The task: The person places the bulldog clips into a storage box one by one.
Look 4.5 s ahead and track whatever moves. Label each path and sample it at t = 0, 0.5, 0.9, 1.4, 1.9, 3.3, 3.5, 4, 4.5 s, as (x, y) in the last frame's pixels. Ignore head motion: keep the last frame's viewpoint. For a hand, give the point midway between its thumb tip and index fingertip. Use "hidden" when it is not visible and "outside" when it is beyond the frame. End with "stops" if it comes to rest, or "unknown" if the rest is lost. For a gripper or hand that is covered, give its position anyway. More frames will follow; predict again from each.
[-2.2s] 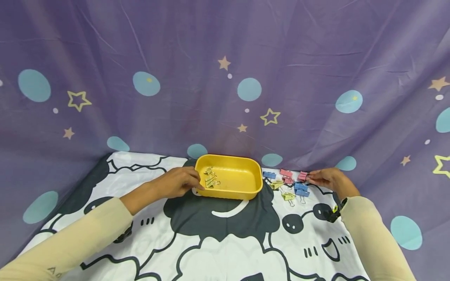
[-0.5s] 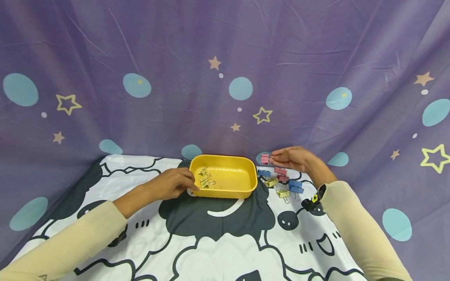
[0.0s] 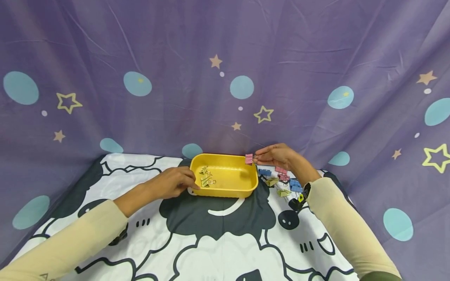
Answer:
pink bulldog clip: (249, 159) (237, 168) (226, 174) (214, 179) stops
right hand: (252, 155) (238, 162) (227, 170) (216, 174) (228, 166) (290, 174) (294, 182) (297, 187) (301, 190)

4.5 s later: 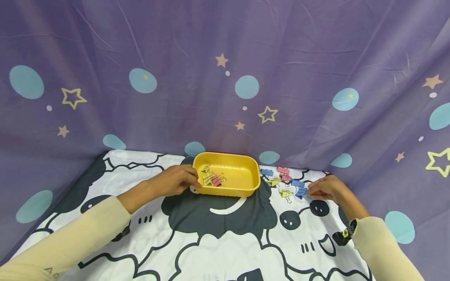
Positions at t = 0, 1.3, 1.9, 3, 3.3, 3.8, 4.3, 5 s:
blue bulldog clip: (301, 193) (302, 193) (306, 182) (280, 161) (267, 160) (246, 163) (236, 171) (226, 181)
right hand: (303, 190) (306, 190) (311, 182) (282, 160) (270, 158) (249, 158) (238, 164) (229, 173)

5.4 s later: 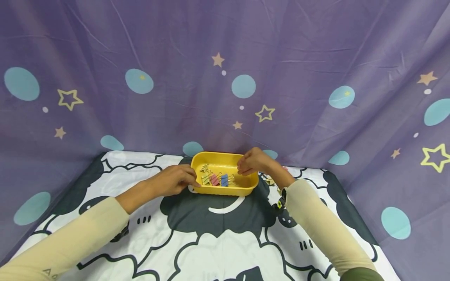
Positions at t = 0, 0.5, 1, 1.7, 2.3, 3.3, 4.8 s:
right hand: (233, 167) (243, 163) (252, 163) (269, 168) (287, 184) (283, 194) (286, 183)

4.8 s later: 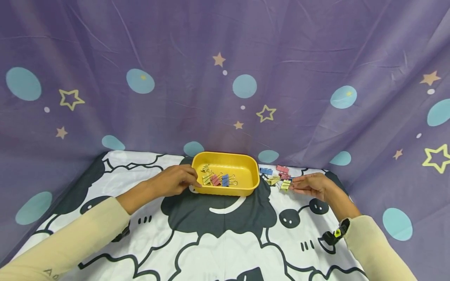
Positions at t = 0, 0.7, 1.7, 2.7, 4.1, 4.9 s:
yellow bulldog clip: (285, 185) (285, 177) (279, 163) (246, 157) (219, 167) (213, 168)
right hand: (287, 184) (288, 174) (280, 161) (248, 153) (218, 160) (222, 156)

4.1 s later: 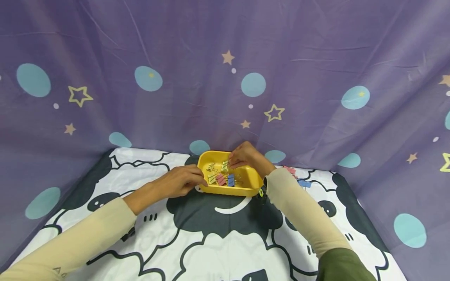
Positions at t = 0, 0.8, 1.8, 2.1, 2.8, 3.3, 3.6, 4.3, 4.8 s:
right hand: (225, 160) (228, 156) (254, 157) (261, 160) (278, 172) (282, 179) (281, 178) (278, 178) (280, 174)

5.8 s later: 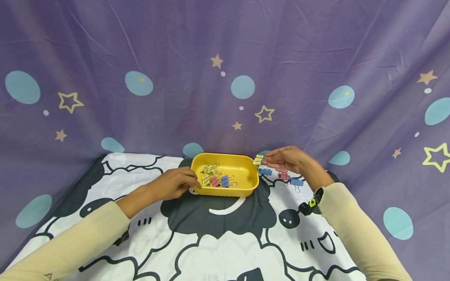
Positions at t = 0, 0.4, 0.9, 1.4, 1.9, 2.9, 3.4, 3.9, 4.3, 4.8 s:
yellow bulldog clip: (258, 160) (246, 161) (241, 174) (232, 182) stops
right hand: (261, 156) (249, 157) (242, 168) (235, 175) (245, 167) (269, 167) (281, 172) (291, 179) (296, 182) (302, 179)

